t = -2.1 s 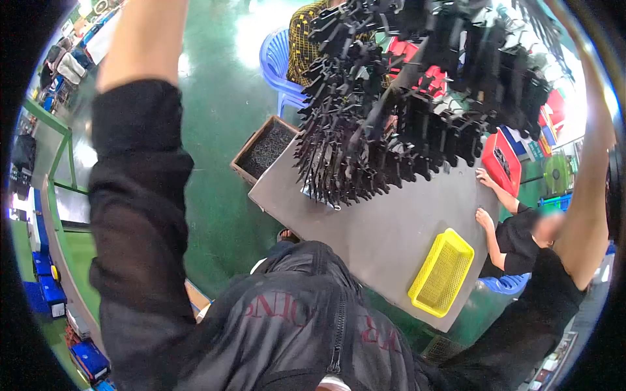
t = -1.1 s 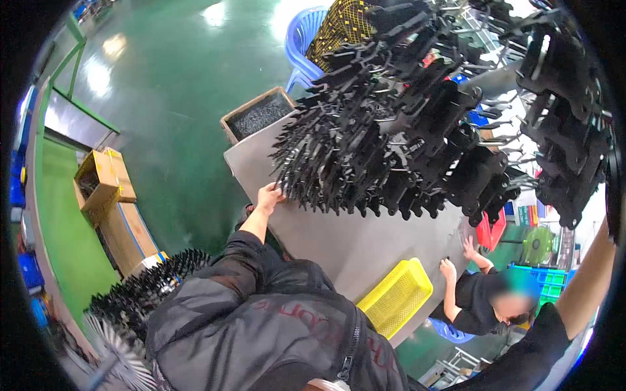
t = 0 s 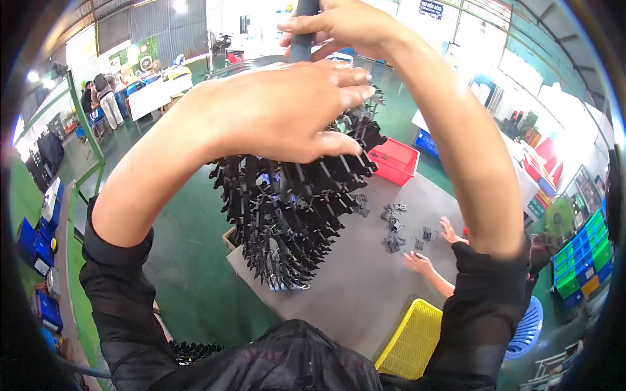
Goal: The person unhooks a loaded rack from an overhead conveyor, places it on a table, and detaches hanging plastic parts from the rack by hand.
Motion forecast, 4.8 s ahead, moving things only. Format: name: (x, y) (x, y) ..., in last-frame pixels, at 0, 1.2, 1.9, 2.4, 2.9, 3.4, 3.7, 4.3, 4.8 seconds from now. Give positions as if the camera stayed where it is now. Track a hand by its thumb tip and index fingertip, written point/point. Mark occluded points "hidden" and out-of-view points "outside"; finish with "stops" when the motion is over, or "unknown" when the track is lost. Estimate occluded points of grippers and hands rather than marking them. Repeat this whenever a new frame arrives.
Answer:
round metal rack loaded with black parts: (289, 191) (318, 164) (325, 167) (340, 158) (328, 149) (316, 146) (314, 154) (314, 155) (300, 155)
string of black plastic parts: hidden (370, 159) (402, 203) (426, 234) (476, 222) hidden hidden hidden hidden
bunch of hooked black plastic parts: hidden hidden hidden hidden hidden (361, 155) (368, 171) (362, 169) (385, 189)
left hand: (345, 141)/(368, 90) (335, 118)/(366, 102) (336, 95)/(359, 80) (355, 101)/(373, 81) (343, 113)/(371, 83) (333, 103)/(364, 80) (330, 106)/(364, 76) (322, 111)/(356, 90) (316, 97)/(348, 77)
right hand: (280, 28)/(279, 34) (368, 119)/(366, 115) (445, 151)/(443, 150) (444, 200)/(445, 201) (395, 119)/(392, 105) (373, 96)/(366, 93) (383, 117)/(374, 115) (362, 102)/(354, 99) (419, 122)/(411, 121)

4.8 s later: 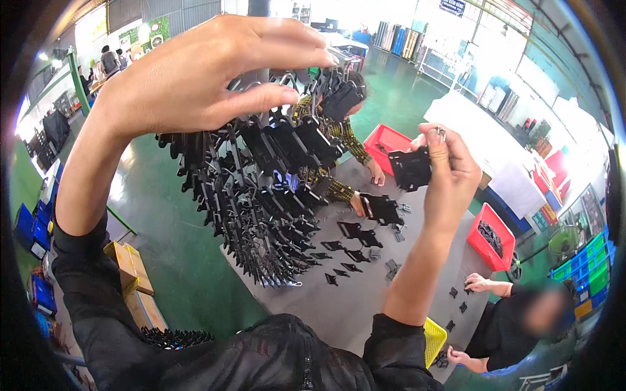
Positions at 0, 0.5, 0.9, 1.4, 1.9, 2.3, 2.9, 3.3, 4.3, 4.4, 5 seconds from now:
round metal rack loaded with black parts: (249, 176) (286, 173) (299, 171) (249, 169) (238, 162) (239, 171) (258, 164) (283, 182) (275, 155) (266, 161) (246, 168)
bunch of hooked black plastic parts: (377, 215) (433, 222) (418, 240) hidden hidden hidden hidden hidden hidden hidden hidden
bunch of hooked black plastic parts: hidden hidden hidden (325, 165) (329, 181) (343, 184) (345, 191) (398, 221) hidden hidden hidden
bunch of hooked black plastic parts: hidden hidden hidden hidden hidden hidden hidden hidden hidden (340, 163) (336, 179)
left hand: (277, 91)/(328, 61) (283, 66)/(313, 40) (314, 98)/(354, 51) (270, 115)/(319, 65) (266, 97)/(311, 59) (273, 108)/(323, 58) (276, 112)/(329, 62) (285, 102)/(327, 52) (298, 95)/(344, 61) (291, 97)/(340, 66) (282, 94)/(333, 59)
right hand: (432, 131)/(422, 127) (483, 155)/(479, 153) (443, 202)/(444, 197) (333, 93)/(323, 81) (356, 94)/(343, 88) (372, 97)/(360, 86) (383, 100)/(372, 96) (457, 135)/(452, 130) (398, 119)/(397, 104) (362, 99)/(355, 83) (353, 109)/(343, 103)

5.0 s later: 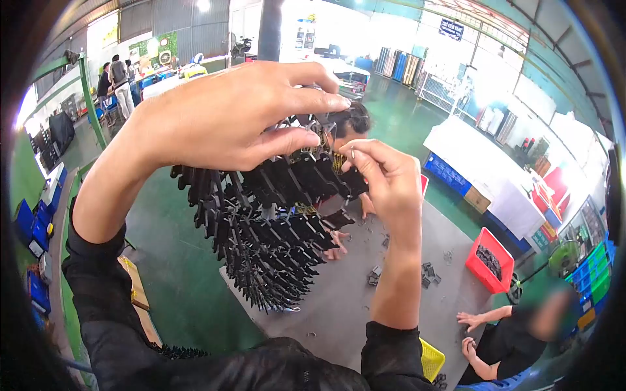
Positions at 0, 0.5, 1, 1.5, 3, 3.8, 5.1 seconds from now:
round metal rack loaded with black parts: (262, 205) (280, 200) (286, 210) (291, 216) (250, 204) (260, 213) (277, 212)
bunch of hooked black plastic parts: (340, 215) (343, 207) (363, 224) (412, 244) hidden hidden hidden
left hand: (296, 139)/(343, 107) (300, 143)/(356, 106) (314, 128)/(345, 109) (301, 140)/(334, 103) (289, 135)/(335, 104) (287, 145)/(328, 114) (302, 154)/(347, 117)
right hand: (358, 150)/(348, 144) (354, 142)/(344, 134) (401, 157)/(394, 152) (448, 192)/(446, 189) (369, 159)/(361, 156) (383, 148)/(373, 143) (387, 162)/(383, 143)

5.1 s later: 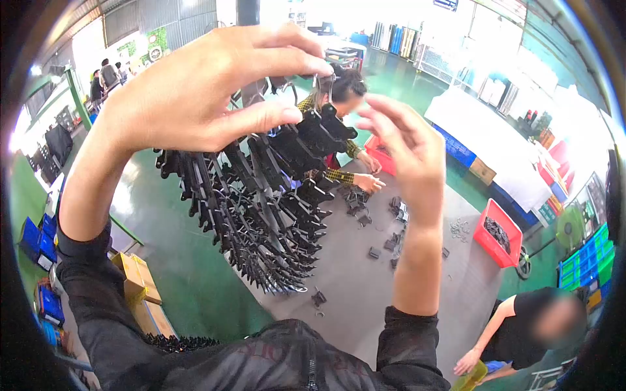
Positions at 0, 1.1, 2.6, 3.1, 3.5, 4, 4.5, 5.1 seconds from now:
round metal rack loaded with black parts: (252, 181) (250, 179) (237, 184) (232, 195) (227, 190) (264, 195) (279, 187) (235, 183)
bunch of hooked black plastic parts: (321, 176) (331, 189) hidden hidden hidden hidden hidden hidden
bunch of hooked black plastic parts: hidden hidden (320, 176) (333, 195) (324, 193) (380, 223) (443, 226) hidden
left hand: (275, 114)/(323, 69) (279, 115)/(315, 73) (280, 120)/(323, 70) (277, 123)/(325, 65) (267, 123)/(315, 80) (262, 103)/(300, 52) (272, 105)/(306, 53) (262, 120)/(308, 68)
right hand: (378, 121)/(372, 102) (355, 89)/(341, 88) (335, 93)/(326, 83) (342, 105)/(333, 97) (328, 98)/(317, 95) (445, 137)/(440, 132) (464, 196)/(464, 192) (322, 90)/(313, 83)

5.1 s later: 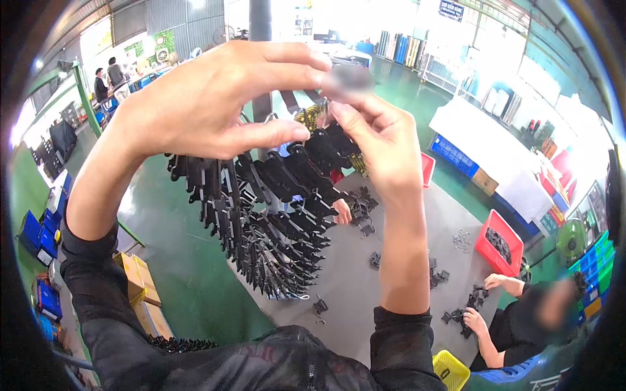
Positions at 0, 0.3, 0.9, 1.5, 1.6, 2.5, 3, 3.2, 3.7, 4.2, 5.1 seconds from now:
round metal rack loaded with black parts: (256, 191) (254, 194) (261, 188) (279, 185) (276, 188) (300, 206) (287, 218) (288, 211) (261, 178) (259, 185) (271, 180)
bunch of hooked black plastic parts: (331, 186) (341, 191) (349, 204) (350, 196) (355, 198) (453, 236) hidden hidden hidden hidden hidden
bunch of hooked black plastic parts: hidden hidden hidden hidden hidden hidden hidden hidden (329, 180) (330, 187) (338, 190)
left hand: (285, 131)/(331, 83) (297, 130)/(339, 84) (304, 134)/(356, 80) (306, 133)/(358, 101) (308, 131)/(360, 99) (309, 132)/(319, 87) (297, 133)/(313, 95) (299, 124)/(319, 84) (274, 119)/(323, 83) (291, 124)/(333, 89) (304, 125)/(342, 86)
right hand: (342, 104)/(332, 97) (353, 101)/(342, 102) (369, 128)/(359, 126) (372, 114)/(360, 109) (382, 119)/(371, 114) (482, 184)/(481, 184) (321, 315)/(314, 305) (334, 303)/(332, 292) (351, 120)/(345, 103) (344, 104)/(333, 102) (354, 109)/(340, 106)

